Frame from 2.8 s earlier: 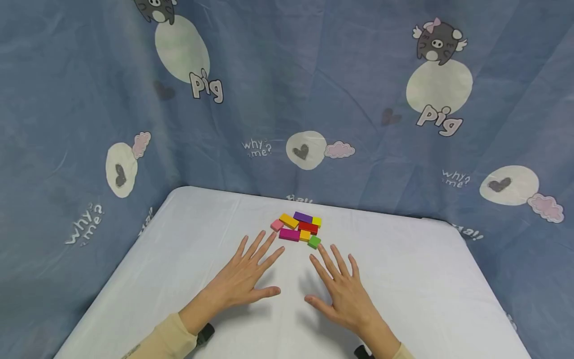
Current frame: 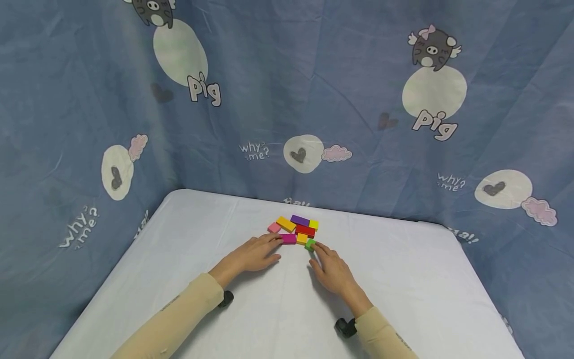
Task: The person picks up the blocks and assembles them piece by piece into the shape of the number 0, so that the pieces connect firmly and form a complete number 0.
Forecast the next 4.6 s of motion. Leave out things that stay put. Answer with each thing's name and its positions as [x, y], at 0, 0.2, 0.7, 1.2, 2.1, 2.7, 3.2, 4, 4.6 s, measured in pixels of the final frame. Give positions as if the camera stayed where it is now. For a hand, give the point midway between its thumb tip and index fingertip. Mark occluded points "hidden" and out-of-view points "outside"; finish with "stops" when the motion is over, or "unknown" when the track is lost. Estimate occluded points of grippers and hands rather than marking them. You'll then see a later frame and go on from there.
magenta rectangular block: [287, 239] [286, 239] [285, 241] [284, 244] [283, 248] [283, 251] [282, 252] [282, 257] [282, 260]
green square block: [310, 244] [311, 245] [310, 245] [310, 248] [310, 250] [309, 252] [311, 254] [309, 256] [310, 259]

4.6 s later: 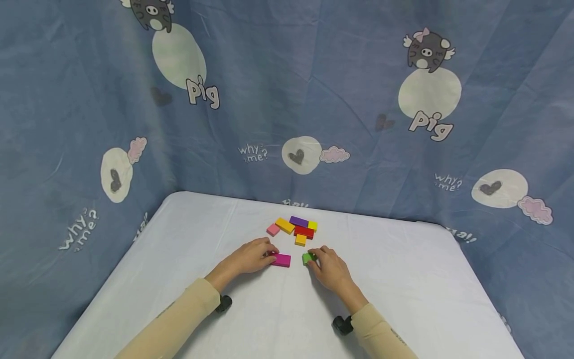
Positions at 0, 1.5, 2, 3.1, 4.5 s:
magenta rectangular block: [281, 260] [281, 265] [281, 270] [281, 275] [283, 280]
left hand: [269, 256] [269, 259] [269, 264] [268, 269] [268, 273]

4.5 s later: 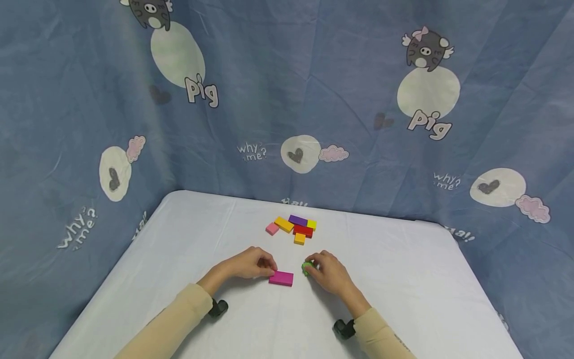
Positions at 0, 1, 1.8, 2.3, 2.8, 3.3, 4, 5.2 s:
magenta rectangular block: [282, 278] [281, 283] [282, 284] [282, 284] [283, 286] [283, 288] [284, 290] [284, 294]
green square block: [308, 268] [308, 272] [309, 276] [309, 278] [307, 279] [306, 281] [306, 283] [304, 288]
left hand: [267, 272] [267, 276] [267, 277] [268, 277] [268, 279] [268, 281] [269, 282] [269, 286]
right hand: [297, 264] [298, 267] [300, 268] [299, 271] [299, 272] [297, 273] [296, 275] [294, 280]

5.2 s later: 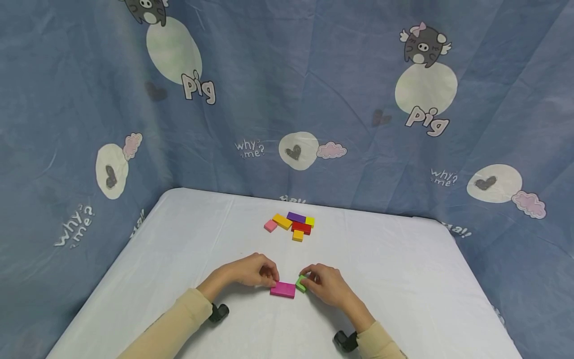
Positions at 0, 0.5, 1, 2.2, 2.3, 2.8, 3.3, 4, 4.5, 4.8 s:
light pink square block: [270, 226] [270, 226] [270, 226] [270, 226] [271, 226] [271, 227] [267, 229] [267, 237] [267, 241] [267, 242]
left hand: [268, 283] [267, 284] [266, 278] [261, 236] stops

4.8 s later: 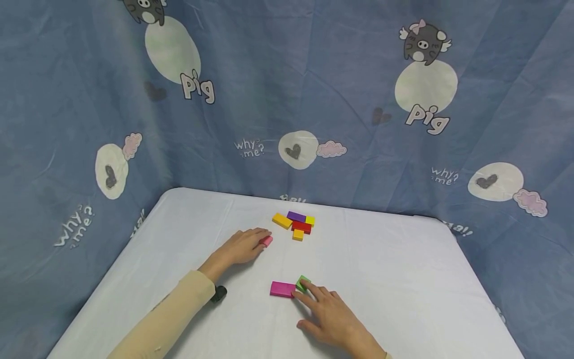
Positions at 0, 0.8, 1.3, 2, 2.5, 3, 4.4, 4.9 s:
light pink square block: [266, 241] [266, 246] [266, 246] [266, 250] [265, 252] [266, 254] [267, 261] [267, 263]
left hand: [260, 239] [259, 243] [258, 243] [259, 244] [258, 245] [257, 248] [259, 254] [259, 257]

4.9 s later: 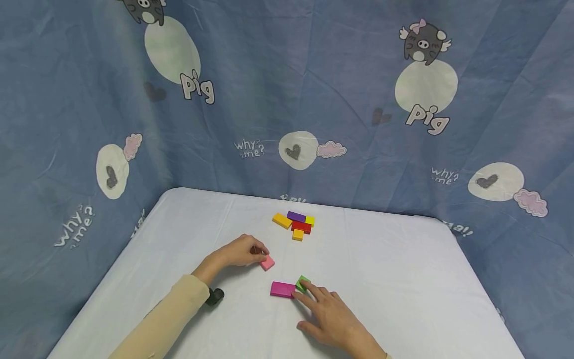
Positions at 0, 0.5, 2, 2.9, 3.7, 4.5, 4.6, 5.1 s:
light pink square block: [267, 263] [267, 264] [266, 269] [266, 271] [266, 273] stops
left hand: [259, 257] [260, 258] [260, 263] [259, 265] [259, 267] stops

